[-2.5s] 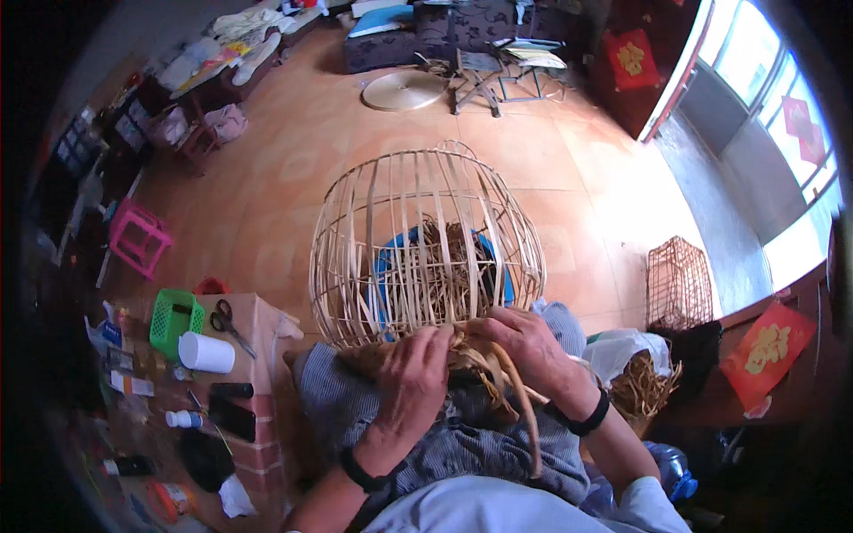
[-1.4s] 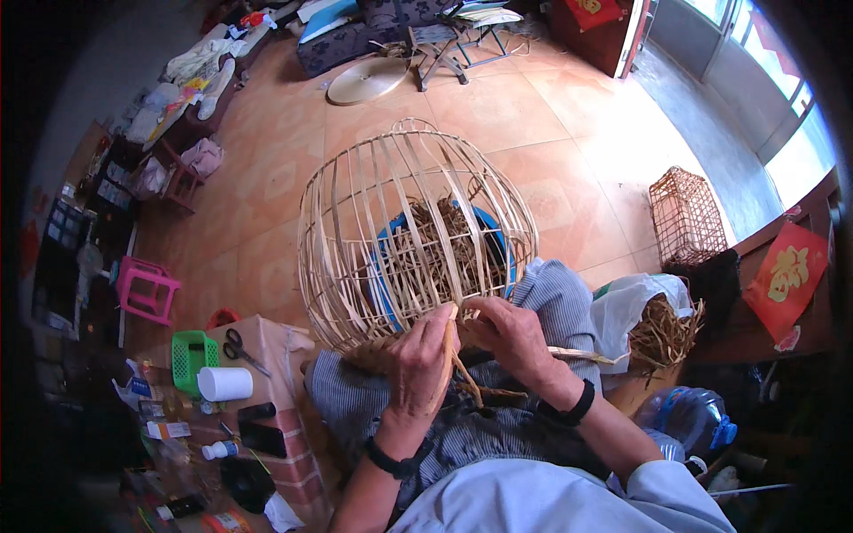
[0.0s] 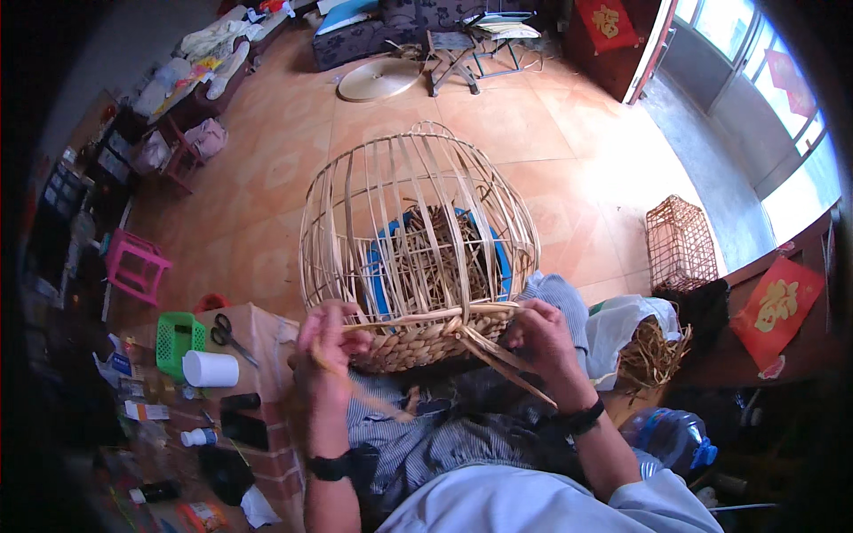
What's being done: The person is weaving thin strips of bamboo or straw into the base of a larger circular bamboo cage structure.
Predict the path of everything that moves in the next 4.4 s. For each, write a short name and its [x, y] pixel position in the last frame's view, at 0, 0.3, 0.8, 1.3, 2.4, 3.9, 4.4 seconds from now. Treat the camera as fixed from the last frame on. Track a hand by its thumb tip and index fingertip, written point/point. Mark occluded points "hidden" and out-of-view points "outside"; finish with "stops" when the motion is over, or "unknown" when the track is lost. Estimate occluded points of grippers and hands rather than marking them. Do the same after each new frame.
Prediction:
bunch of straw weaving strips: [460, 312] [490, 320] [482, 315] [484, 315] [528, 308] [531, 317] [512, 328]
left hand: [329, 311]/[342, 307] [242, 348]/[252, 337] [395, 369]/[392, 356] [445, 353]/[453, 331] [449, 349]/[457, 319] [472, 323]/[473, 311] [420, 334]/[421, 323]
right hand: [518, 308]/[514, 314] [537, 342]/[530, 347] [500, 322]/[510, 314] [507, 297]/[523, 275] [612, 289]/[607, 289] [505, 275]/[510, 280] [459, 281]/[475, 283]

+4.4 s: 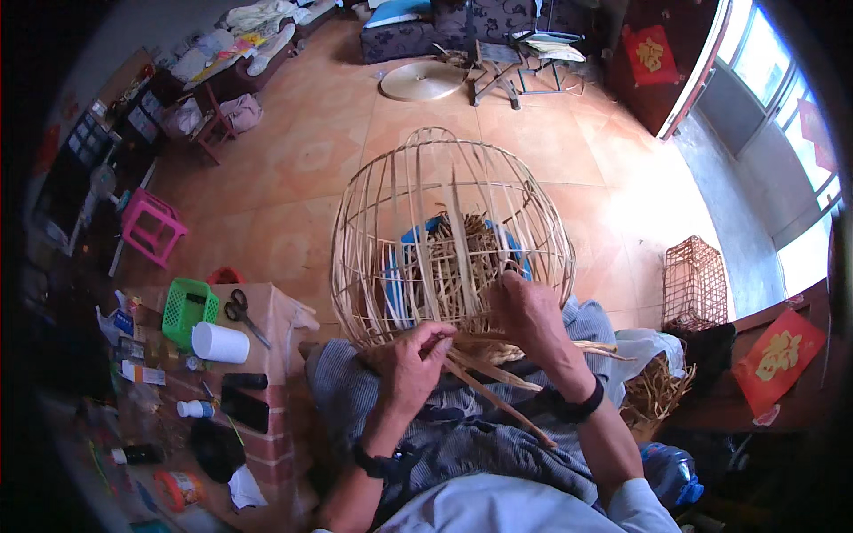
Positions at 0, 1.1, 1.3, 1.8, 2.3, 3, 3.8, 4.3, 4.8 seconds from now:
bunch of straw weaving strips: [493, 382] [450, 377] [463, 369] [465, 367] [468, 370] [462, 377] [458, 397] [505, 333] [499, 283]
left hand: [448, 336]/[451, 326] [435, 336]/[441, 322] [434, 339]/[439, 325] [433, 343]/[432, 336] [435, 345]/[434, 338] [421, 329]/[420, 324] [439, 362]/[440, 339] [448, 346]/[443, 337] [444, 342]/[438, 328]
right hand: [493, 291]/[507, 295] [464, 409]/[468, 401] [475, 399]/[482, 394] [475, 391]/[480, 388] [475, 394]/[486, 396] [470, 405]/[481, 404] [452, 412]/[448, 436] [491, 350]/[490, 325] [498, 273]/[493, 276]

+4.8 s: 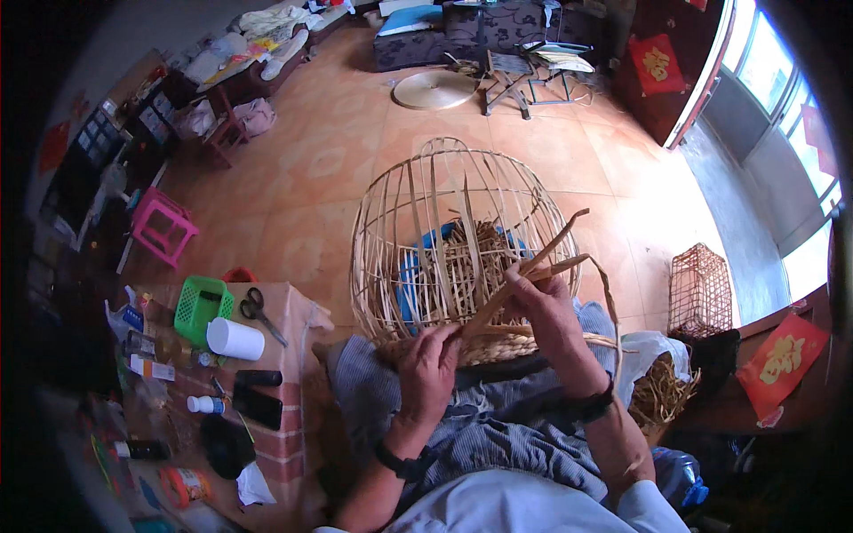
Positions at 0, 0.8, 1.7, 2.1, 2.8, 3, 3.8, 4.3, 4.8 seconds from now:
bunch of straw weaving strips: [513, 284] [463, 274] [461, 293] [477, 297] [512, 317] [502, 298] [515, 323] [508, 338] [548, 340]
left hand: [459, 341]/[454, 327] [470, 329]/[463, 307] [473, 325]/[464, 308] [469, 326]/[457, 315] [462, 343]/[456, 315] [470, 339]/[479, 319] [464, 339]/[478, 317] [451, 345]/[462, 323] [447, 347]/[449, 330]
right hand: [513, 274]/[507, 277] [458, 275]/[458, 272] [465, 292]/[469, 279] [492, 290]/[497, 267] [534, 323]/[533, 309] [496, 322]/[503, 303] [517, 342]/[504, 362] [528, 365]/[527, 390] [623, 335]/[599, 335]

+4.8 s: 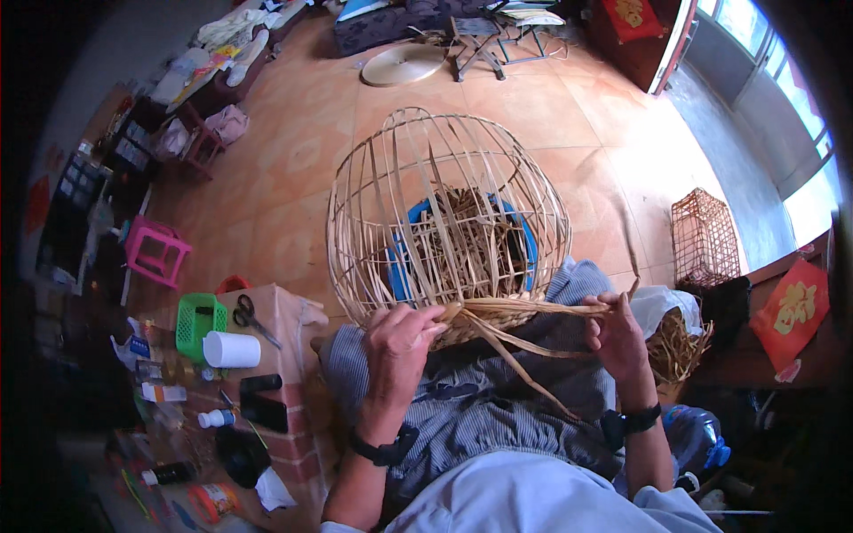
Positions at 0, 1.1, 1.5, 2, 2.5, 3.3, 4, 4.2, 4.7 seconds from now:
bunch of straw weaving strips: [513, 360] [513, 360] [513, 360] [513, 360] [482, 319] [516, 351] [491, 328] [504, 337] [546, 353]
bunch of straw weaving strips: [546, 308] [525, 278] [523, 288] [523, 306] [521, 310] [510, 316] [516, 309] [525, 310] [579, 305]
left hand: [437, 328]/[435, 310] [446, 310]/[452, 296] [442, 310]/[454, 297] [450, 315]/[457, 294] [447, 318]/[452, 296] [446, 321]/[455, 300] [448, 321]/[459, 296] [460, 330]/[465, 297] [463, 316]/[464, 298]
right hand: [627, 295]/[601, 297] [508, 296]/[512, 284] [510, 322]/[506, 298] [496, 316]/[508, 303] [491, 324]/[512, 314] [502, 324]/[516, 322] [496, 335]/[504, 315] [516, 366]/[526, 358] [564, 324]/[552, 308]

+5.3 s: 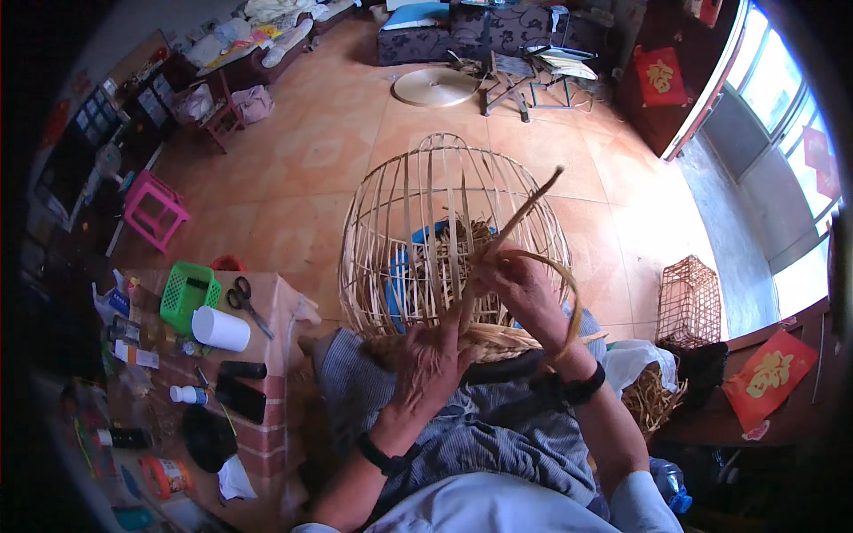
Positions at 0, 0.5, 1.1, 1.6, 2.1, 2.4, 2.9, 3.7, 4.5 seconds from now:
round bamboo cage frame: [454, 252] [453, 252] [457, 253] [465, 250] [462, 251] [473, 254] stops
bunch of straw weaving strips: [493, 253] [463, 270] [475, 275] [498, 296] [500, 343] [469, 326] [522, 342] [566, 339] [555, 348]
bunch of straw weaving strips: [520, 338] [520, 338] [520, 338] [520, 338] [520, 338] [520, 338] [520, 338] [520, 338] [526, 357]
left hand: [473, 351]/[462, 307] [464, 346]/[468, 304] [475, 353]/[471, 300] [458, 354]/[470, 311] [454, 346]/[464, 327] [408, 318]/[431, 321] [441, 346]/[447, 338] [465, 348]/[485, 324] [466, 339]/[472, 328]
right hand: [478, 269]/[476, 264] [472, 275]/[473, 263] [479, 276]/[487, 262] [499, 305]/[516, 304] [518, 360]/[531, 356] [481, 343]/[499, 342] [559, 346]/[552, 368] [592, 363]/[592, 376] [505, 360]/[513, 349]

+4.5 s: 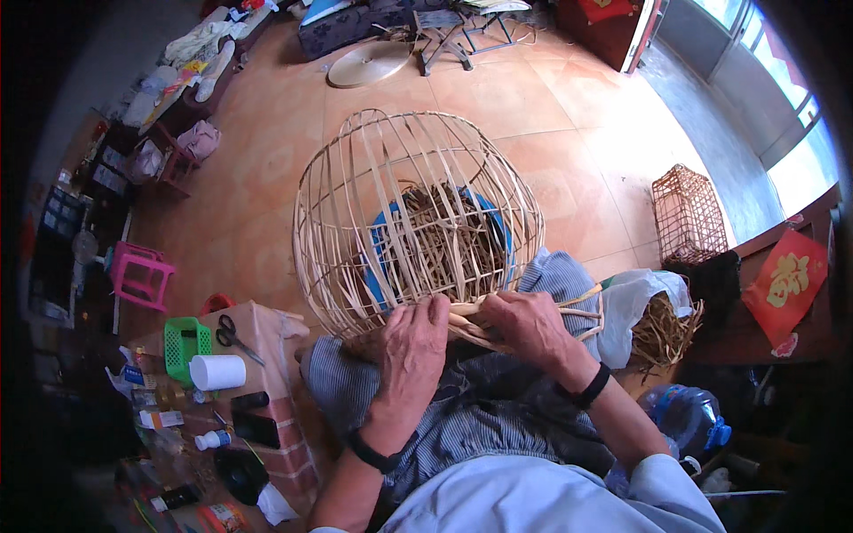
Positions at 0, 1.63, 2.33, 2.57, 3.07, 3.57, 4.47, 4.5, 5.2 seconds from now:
round bamboo cage frame: [418, 229] [395, 233] [400, 232] [407, 232] [410, 233] [415, 230] stops
bunch of straw weaving strips: [533, 309] [563, 305] stops
bunch of straw weaving strips: [482, 338] [435, 360] [479, 286] [474, 278] [467, 293] [457, 282] [464, 285] [464, 285] [452, 279]
left hand: [435, 321]/[437, 308] [447, 327]/[451, 303] [440, 324]/[442, 293] [441, 344]/[448, 300] [439, 340]/[442, 301] [444, 325]/[437, 293] [439, 311]/[434, 298] [439, 311]/[437, 298] [436, 305]/[430, 293]
right hand: [488, 330]/[493, 316] [508, 356]/[507, 349] [460, 295]/[462, 279] [452, 287]/[454, 277] [467, 303]/[466, 289] [460, 311]/[460, 297] [463, 315]/[468, 303] [463, 316]/[468, 304] [451, 304]/[461, 291]

